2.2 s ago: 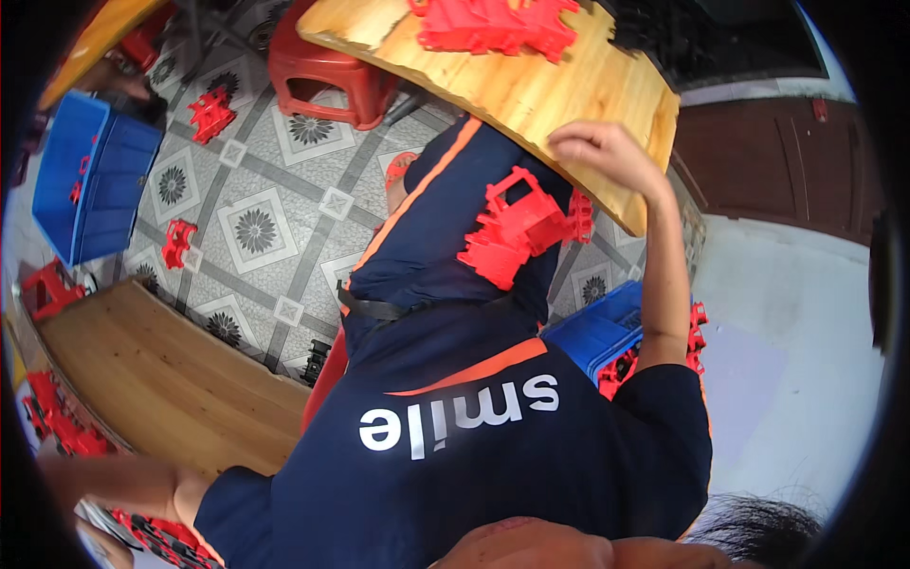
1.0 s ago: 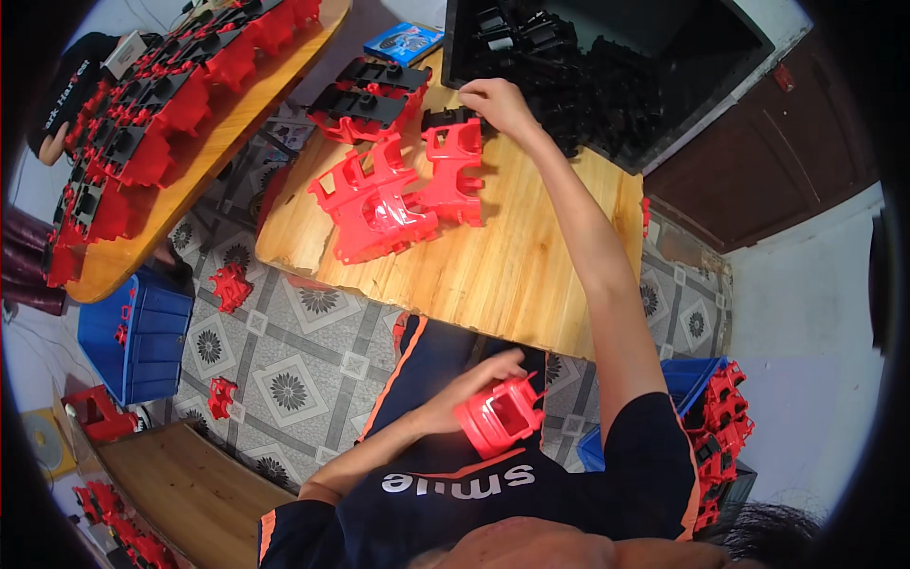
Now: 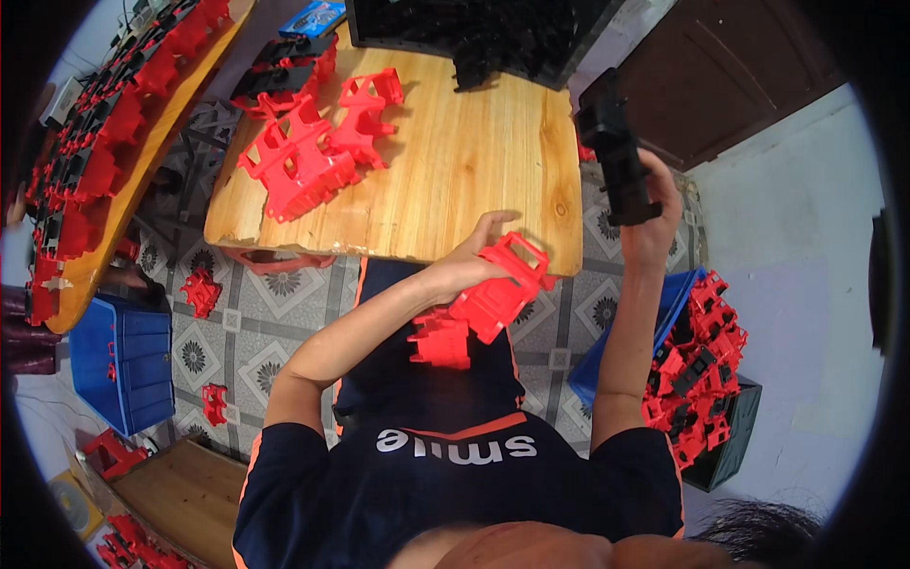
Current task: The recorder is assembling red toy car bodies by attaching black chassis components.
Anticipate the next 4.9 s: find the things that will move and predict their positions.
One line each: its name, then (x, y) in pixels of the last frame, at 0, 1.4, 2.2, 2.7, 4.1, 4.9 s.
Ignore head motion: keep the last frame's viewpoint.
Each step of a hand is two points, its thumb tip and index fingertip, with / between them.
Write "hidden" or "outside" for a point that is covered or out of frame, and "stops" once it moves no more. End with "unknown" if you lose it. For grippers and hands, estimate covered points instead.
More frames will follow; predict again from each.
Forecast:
red toy car body: (500, 287) (438, 264) (410, 225) (97, 245) (74, 266) hidden
black toy car chassis: (617, 147) (465, 261) (429, 216) (132, 282) (48, 255) hidden
left hand: (526, 276)/(524, 230) (453, 222)/(442, 188) (409, 176)/(393, 146) (203, 267)/(137, 299) (51, 257)/(47, 285) (433, 385)/(427, 307)
right hand: (632, 178)/(631, 152) (490, 273)/(494, 240) (442, 219)/(451, 163) (391, 243)/(375, 159) (451, 352)/(453, 312) (454, 312)/(447, 303)

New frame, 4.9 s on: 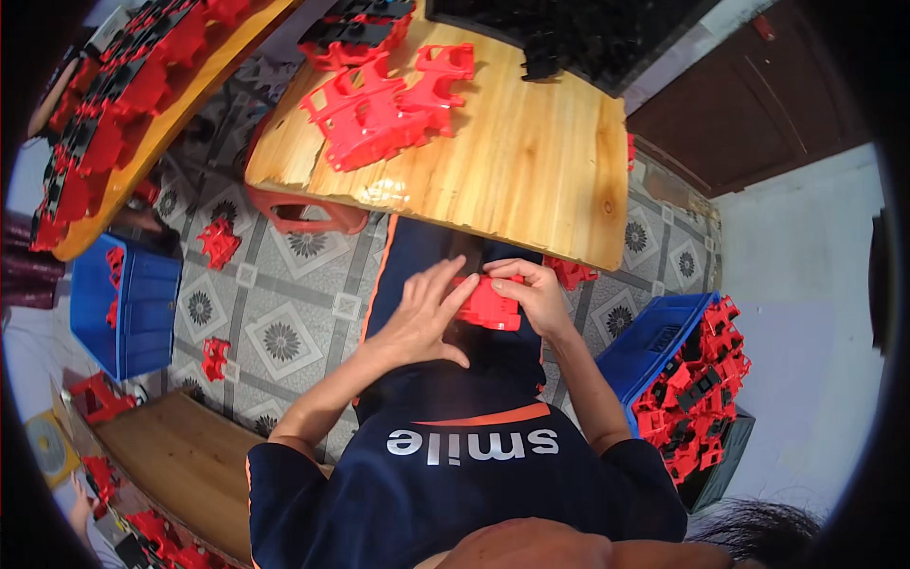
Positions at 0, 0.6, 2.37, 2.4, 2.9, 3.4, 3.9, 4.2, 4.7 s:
red toy car body: (486, 302) (444, 270) (437, 226) (441, 228) (486, 219) (446, 230) (430, 244) stops
black toy car chassis: hidden hidden (511, 197) (505, 201) (525, 144) (509, 188) (462, 227) stops
left hand: (463, 359)/(474, 276) (476, 296)/(390, 218) (387, 216)/(393, 185) (391, 215)/(395, 183) (491, 317)/(450, 279) (416, 225)/(399, 192) (428, 237)/(396, 186) stops
right hand: (494, 288)/(489, 278) (473, 242)/(454, 219) (539, 223)/(534, 200) (532, 238)/(526, 215) (537, 161)/(526, 147) (518, 231)/(525, 200) (476, 269)/(470, 239) (470, 274)/(465, 245) (464, 272)/(460, 246)

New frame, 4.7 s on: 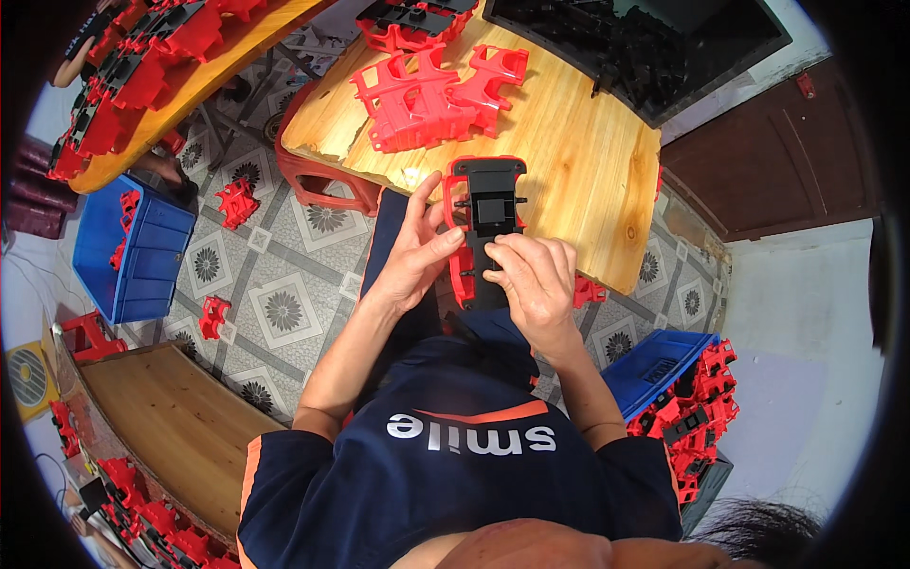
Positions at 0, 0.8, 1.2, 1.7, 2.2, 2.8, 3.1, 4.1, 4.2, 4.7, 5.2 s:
red toy car body: hidden hidden (95, 152) (95, 152) (95, 152) (95, 152) (95, 152) (95, 152) (95, 152) (85, 134) (64, 95)
black toy car chassis: hidden hidden (82, 131) (82, 131) (82, 131) (82, 131) (82, 131) (82, 131) (82, 131) (73, 145) (66, 98)
red toy car body: (456, 238) (453, 201) (252, 211) (121, 300) (48, 235) (44, 192) (48, 189) (81, 68) stops
black toy car chassis: (492, 230) (415, 201) (254, 222) (122, 293) (47, 235) (44, 200) (46, 198) (82, 69) stops
red and black toy car: hidden hidden (50, 180) (50, 180) (50, 180) (73, 155) (75, 158) (113, 42) stops
red and black toy car: hidden hidden (65, 124) (65, 124) (87, 115) (109, 109) (106, 119) (146, 16) (135, 8) stops
left hand: (462, 232)/(439, 174) (369, 150)/(399, 143) (251, 218)/(221, 188) (133, 287)/(126, 288) (43, 247)/(48, 249) (54, 209)/(66, 218) (58, 209)/(64, 222) (80, 91)/(85, 120) (68, 120)/(71, 149) (77, 155)/(73, 181) (112, 64)/(99, 113)
right hand: (491, 273)/(494, 247) (477, 199)/(479, 132) (314, 255)/(328, 155) (169, 296)/(106, 225) unknown

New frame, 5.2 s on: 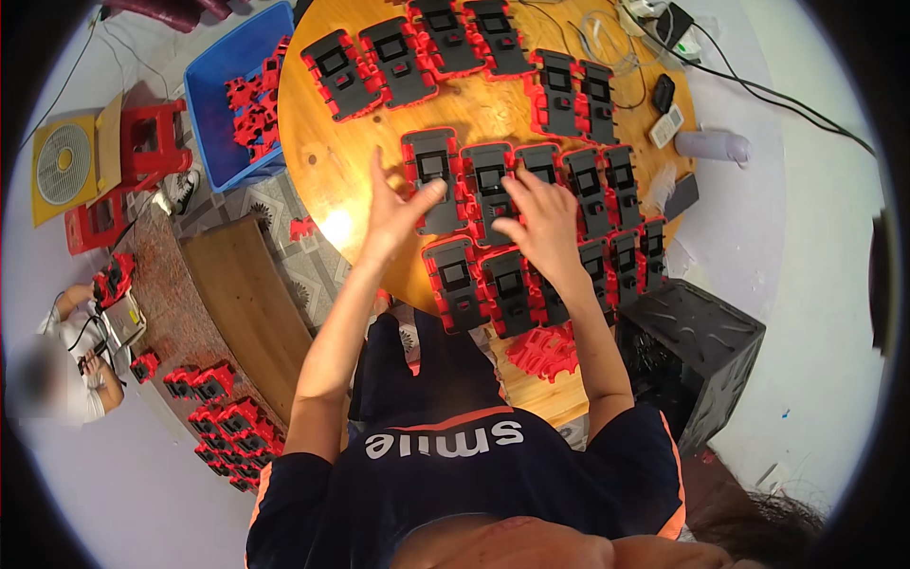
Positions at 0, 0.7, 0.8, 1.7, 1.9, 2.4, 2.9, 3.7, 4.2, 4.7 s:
red and black toy car: (434, 181) (407, 159) (407, 160) (419, 149) (418, 136) (427, 145) stops
red and black toy car: (491, 192) (469, 156) (469, 156) (475, 152) (475, 139) (484, 136) stops
red and black toy car: (540, 174) (540, 174) (540, 174) (527, 156) (524, 136) (533, 141) stops
red and black toy car: (556, 92) (554, 95) (551, 88) (551, 63) (551, 63) (551, 63) (551, 63) (551, 63) (551, 63) hidden
red and black toy car: (596, 101) (593, 98) (590, 89) (590, 72) (590, 72) (590, 72) (590, 72) (590, 72) (590, 72) hidden
red and black toy car: (456, 284) (456, 284) (456, 284) (456, 284) (456, 284) (400, 274) (367, 166) stops
red and black toy car: (509, 292) (509, 292) (509, 292) (509, 292) (509, 292) (508, 294) (476, 252) (489, 221) (495, 227) (495, 227)
red and black toy car: (552, 296) (552, 296) (552, 296) (552, 296) (552, 296) (552, 296) (552, 296) (552, 296) (553, 279) (551, 238)
red and black toy car: (593, 275) (593, 275) (593, 275) (593, 275) (593, 275) (593, 275) (593, 275) (593, 275) (585, 271) (591, 237)
red and black toy car: (624, 267) (624, 267) (624, 267) (624, 267) (624, 267) (624, 267) (624, 267) (624, 267) (618, 255) (624, 224)
red and black toy car: (651, 255) (651, 255) (651, 255) (651, 255) (651, 255) (651, 255) (651, 255) (651, 255) (641, 233) (652, 203)
left hand: (442, 185)/(377, 152) (430, 180)/(371, 157) (428, 185)/(377, 157) (471, 207)/(445, 155) (479, 190)/(441, 139) (421, 272)/(355, 245) (422, 246)/(369, 227) (489, 236)/(443, 204) (549, 299)/(537, 285) (546, 264)/(536, 256)
right hand: (503, 221)/(515, 181) (548, 125)/(581, 98) (541, 120)/(569, 92) (523, 209)/(523, 151) (527, 181)/(520, 125) (493, 336)/(514, 298) (478, 308)/(482, 273) (612, 179)/(641, 160) (640, 266)/(652, 266) (651, 240)/(663, 238)

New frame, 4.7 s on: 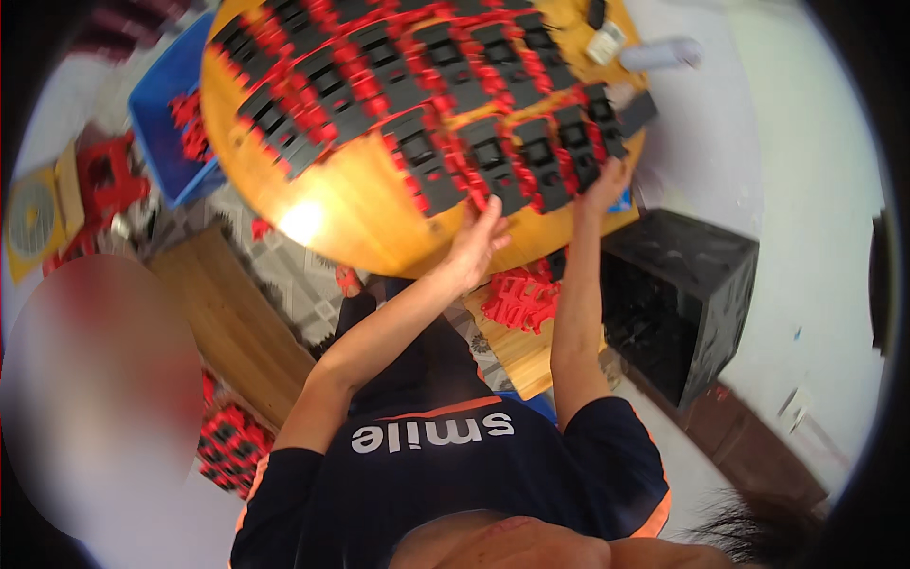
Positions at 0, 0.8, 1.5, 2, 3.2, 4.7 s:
red toy car body: (262, 226) (262, 226) (271, 211) (330, 329) (524, 355) (465, 339)
red toy car body: hidden (312, 167) (345, 134) (354, 202) (569, 355) (570, 354)
black toy car chassis: hidden (329, 347) (329, 347) (331, 350) (527, 349) (531, 349)
left hand: (493, 197)/(485, 194) (342, 299)/(336, 299) (272, 221)/(269, 220) (334, 333)/(338, 348) (521, 356)/(526, 347) (460, 332)/(471, 318)
right hand: (611, 159)/(625, 158) (350, 258)/(354, 250) (344, 125)/(366, 104) (369, 189)/(367, 176) (567, 345)/(592, 351) (535, 357)/(539, 351)

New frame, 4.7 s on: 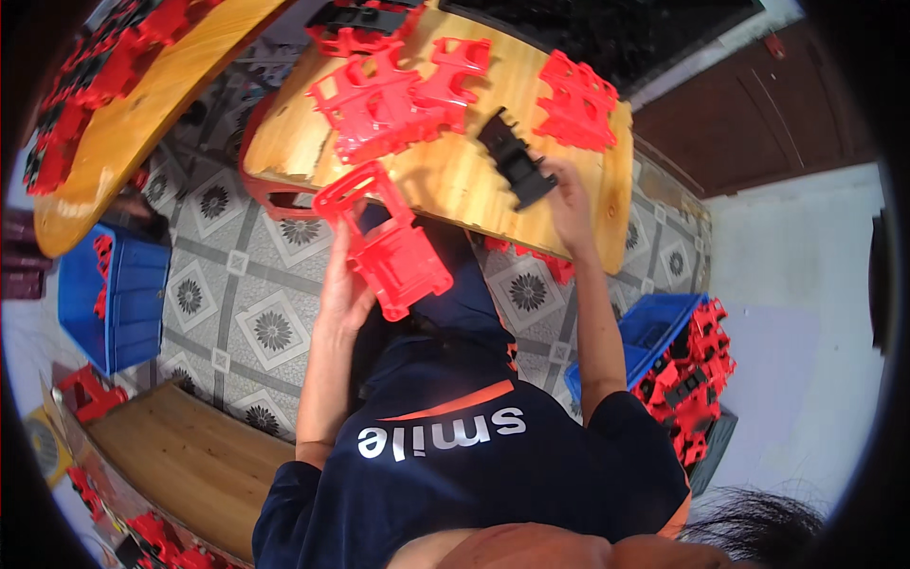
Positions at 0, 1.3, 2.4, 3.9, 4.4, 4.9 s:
red toy car body: (384, 239) (384, 239) (97, 151) hidden hidden hidden
black toy car chassis: (515, 159) (401, 212) (65, 151) hidden hidden hidden
red toy car body: (377, 125) (377, 125) (377, 125) (388, 161) (386, 144) (391, 159)
bunch of black chassis: hidden hidden hidden outside (484, 64) (489, 70)
black toy car chassis: hidden hidden hidden hidden (563, 132) (537, 173)
left hand: (336, 220)/(365, 200) (362, 217)/(353, 176) (59, 155)/(59, 169) (367, 152)/(341, 118) (359, 138)/(349, 102) (382, 164)/(332, 116)
right hand: (544, 177)/(540, 162) (425, 241)/(449, 224) (360, 154)/(355, 113) outside (508, 137)/(489, 107) (560, 188)/(582, 159)

